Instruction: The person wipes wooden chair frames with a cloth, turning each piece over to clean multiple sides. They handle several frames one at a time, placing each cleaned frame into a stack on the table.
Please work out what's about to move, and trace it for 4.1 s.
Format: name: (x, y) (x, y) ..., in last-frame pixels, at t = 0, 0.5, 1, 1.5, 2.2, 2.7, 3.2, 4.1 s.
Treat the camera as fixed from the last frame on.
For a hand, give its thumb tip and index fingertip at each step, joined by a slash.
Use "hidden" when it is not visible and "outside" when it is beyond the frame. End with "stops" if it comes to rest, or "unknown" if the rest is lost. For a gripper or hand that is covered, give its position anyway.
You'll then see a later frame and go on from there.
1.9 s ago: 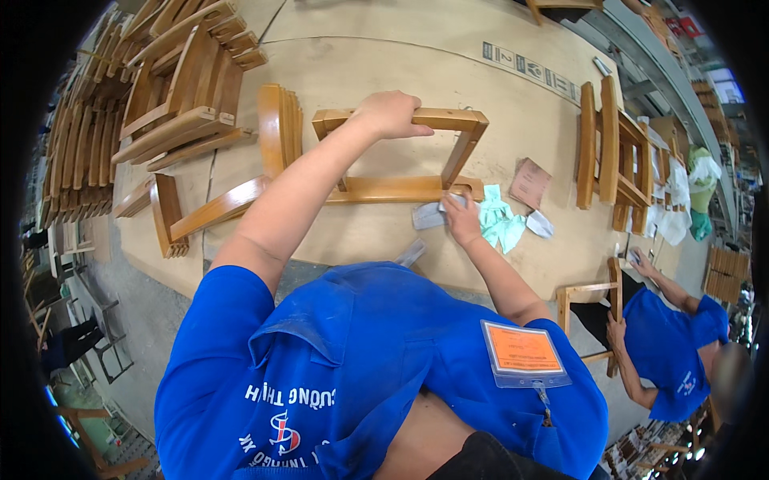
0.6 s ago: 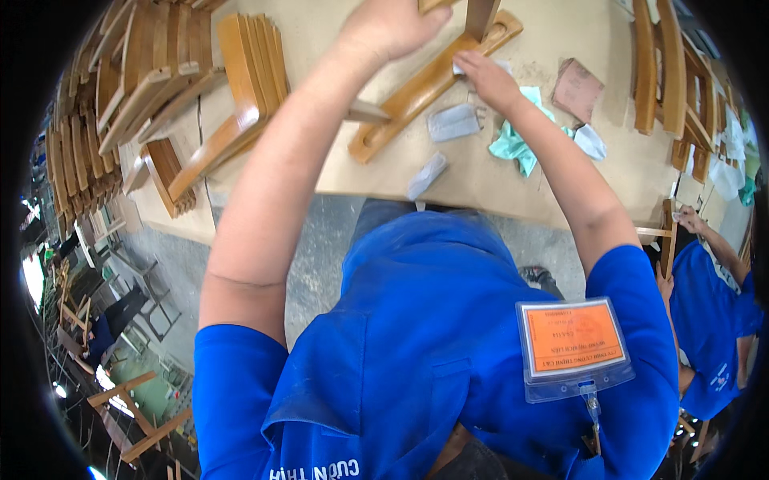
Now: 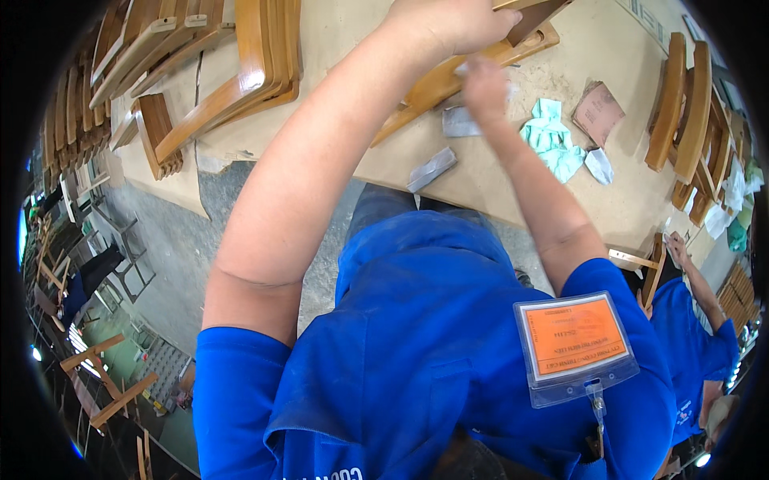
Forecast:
varnished wooden chair side frame: (442, 79) (474, 67) (438, 87) (433, 88) (446, 85) (469, 70) (467, 70) (477, 58)
small pale gray sanding cloth: (469, 68) (485, 68) (455, 71) (457, 68) (462, 71) (502, 61) (497, 64) (435, 89)
left hand: (512, 12)/outside (504, 20)/(463, 7) (506, 15)/(468, 2) (511, 19)/(471, 2) (503, 15)/(467, 0) (497, 9)/outside (491, 3)/outside (491, 3)/outside
right hand: (471, 81)/(467, 62) (487, 91)/(477, 59) (471, 93)/(465, 59) (468, 84)/(470, 59) (461, 99)/(455, 72) (497, 89)/(489, 58) (493, 91)/(483, 61) (446, 106)/(421, 94)

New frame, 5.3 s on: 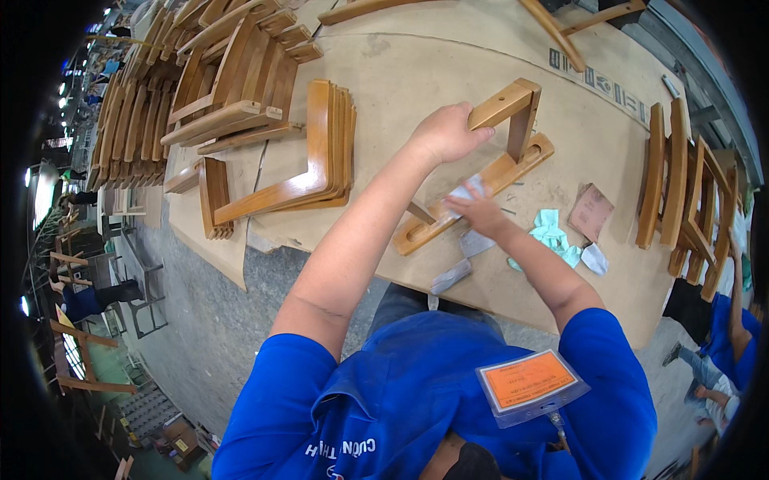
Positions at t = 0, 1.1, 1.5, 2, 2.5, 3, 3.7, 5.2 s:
varnished wooden chair side frame: (490, 178) (475, 192) (472, 193) (476, 193) (475, 193) (509, 166) (439, 181) (551, 207)
small pale gray sanding cloth: (466, 193) (457, 228) (446, 227) (459, 217) (469, 217) (446, 223) (509, 129) (431, 195)
left hand: (490, 134)/(470, 122) (494, 127)/(476, 114) (492, 127)/(473, 116) (495, 130)/(477, 118) (498, 131)/(481, 117) (512, 147)/(512, 133) (386, 260)/(369, 171) (409, 213)/(405, 163)
right hand: (462, 217)/(442, 205) (449, 247)/(434, 234) (447, 243)/(434, 230) (448, 241)/(433, 228) (462, 232)/(449, 215) (436, 233)/(430, 225) (536, 112)/(515, 100) (439, 205)/(419, 210)

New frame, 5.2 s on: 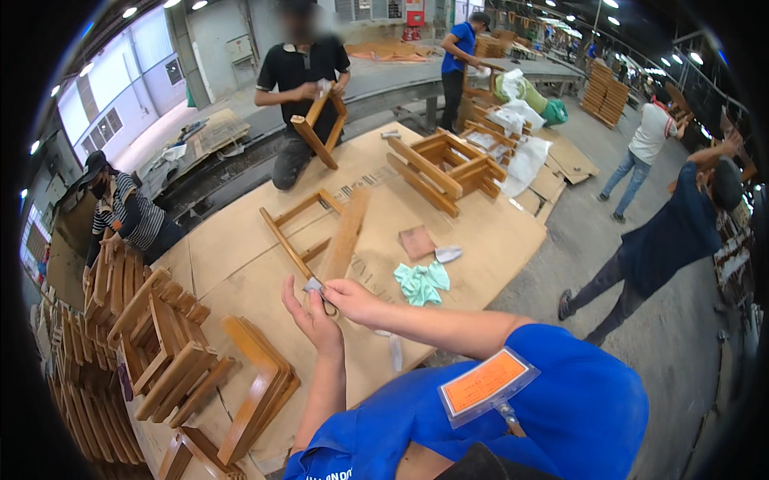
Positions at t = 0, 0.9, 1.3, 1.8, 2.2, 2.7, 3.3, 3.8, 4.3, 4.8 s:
varnished wooden chair side frame: (345, 236) (326, 243) (318, 241) (307, 242) (295, 240) (298, 313) (324, 311) (340, 317) (342, 305) (351, 292)
small pale gray sanding cloth: (314, 287) (297, 303) (287, 308) (286, 309) (306, 313) (310, 292) (342, 301) (377, 295) (370, 299) (384, 297)
left hand: (309, 292)/(291, 277) (277, 302)/(262, 285) (265, 301)/(262, 282) (260, 302)/(269, 294) (262, 301)/(266, 298) (289, 304)/(275, 295) (335, 326)/(315, 322) (341, 341)/(321, 335) (313, 315)/(311, 314) (326, 307)/(312, 304)
right hand: (320, 286)/(316, 299) (307, 307)/(300, 310) (304, 313)/(289, 304) (307, 327)/(289, 308) (305, 325)/(291, 303) (311, 308)/(289, 298) (349, 316)/(322, 304) (371, 307)/(353, 290) (359, 316)/(338, 303) (383, 305)/(371, 284)

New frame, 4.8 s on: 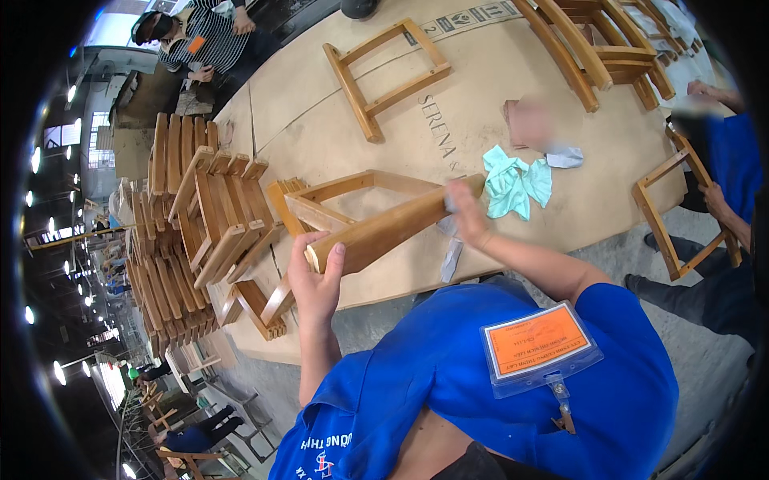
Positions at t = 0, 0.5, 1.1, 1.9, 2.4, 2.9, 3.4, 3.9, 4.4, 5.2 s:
varnished wooden chair side frame: (384, 222) (389, 221) (386, 236) (387, 239) (389, 202) (389, 197) (397, 194) (408, 213) (404, 212) (403, 207)
small pale gray sanding cloth: (453, 199) (466, 187) (462, 182) (475, 183) (452, 107) (411, 194) (454, 156) (497, 130) (496, 100) (473, 110)
left hand: (342, 246)/(325, 237) (341, 248)/(322, 239) (343, 275)/(326, 268) (354, 272)/(336, 263) (292, 278)/(301, 272) (301, 263)/(309, 254) (319, 257)/(328, 247) (339, 267)/(347, 247) (335, 264)/(346, 244) (335, 260)/(346, 240)
right hand: (449, 207)/(438, 180) (466, 203)/(466, 169) (469, 198)/(459, 180) (475, 206)/(462, 183) (465, 137)/(451, 108) (434, 197)/(412, 172) (479, 169)/(452, 144) (494, 153)/(490, 128) (493, 128)/(490, 103) (485, 123)/(474, 99)

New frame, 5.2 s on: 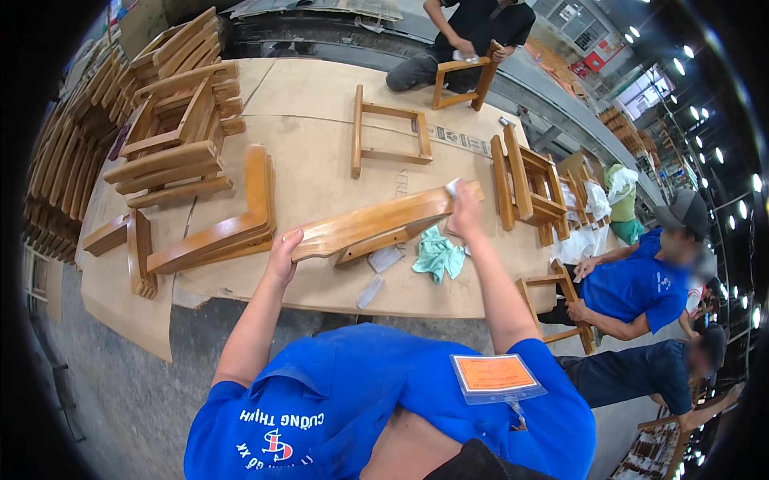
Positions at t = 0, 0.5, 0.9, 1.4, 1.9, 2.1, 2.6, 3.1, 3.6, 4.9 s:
small pale gray sanding cloth: (453, 188) (377, 223) (339, 225) (330, 228) (347, 219) (313, 228) (338, 215) (338, 218) (321, 232) (310, 243)
left hand: (300, 231)/(311, 224) (298, 222)/(306, 213) (295, 214)/(307, 212) (288, 211)/(308, 209) (280, 211)/(311, 206) (283, 212)/(311, 204) (287, 216)/(313, 203) (290, 216)/(312, 204) (293, 215)/(315, 204) (296, 215)/(320, 209)
right hand: (456, 199)/(458, 182) (391, 235)/(379, 218) (366, 236)/(355, 216) (350, 237)/(336, 219) (357, 229)/(345, 210) (331, 243)/(315, 224) (330, 238)/(317, 218) (337, 239)/(322, 219) (340, 247)/(323, 229) (337, 263)/(318, 247)

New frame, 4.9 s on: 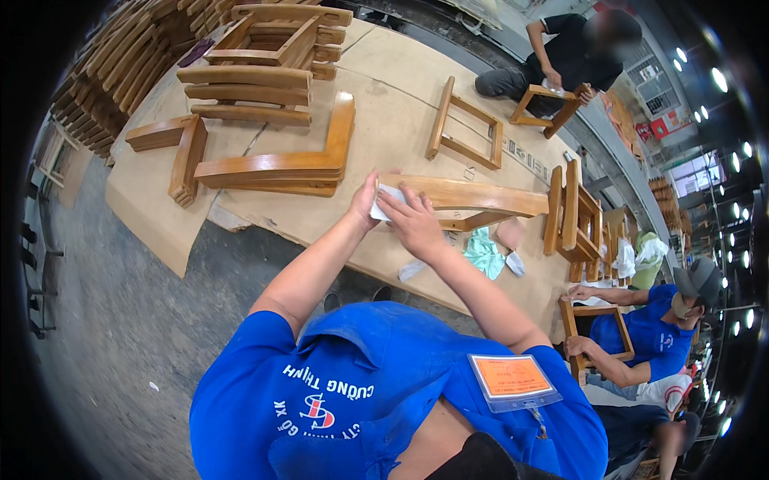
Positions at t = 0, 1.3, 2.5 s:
small pale gray sanding cloth: (386, 200) (422, 210) (408, 202)
left hand: (376, 171)/(401, 173) (398, 191)/(388, 179) (374, 173)/(389, 174)
right hand: (404, 227)/(393, 206) (439, 229)/(435, 208) (407, 220)/(402, 196)

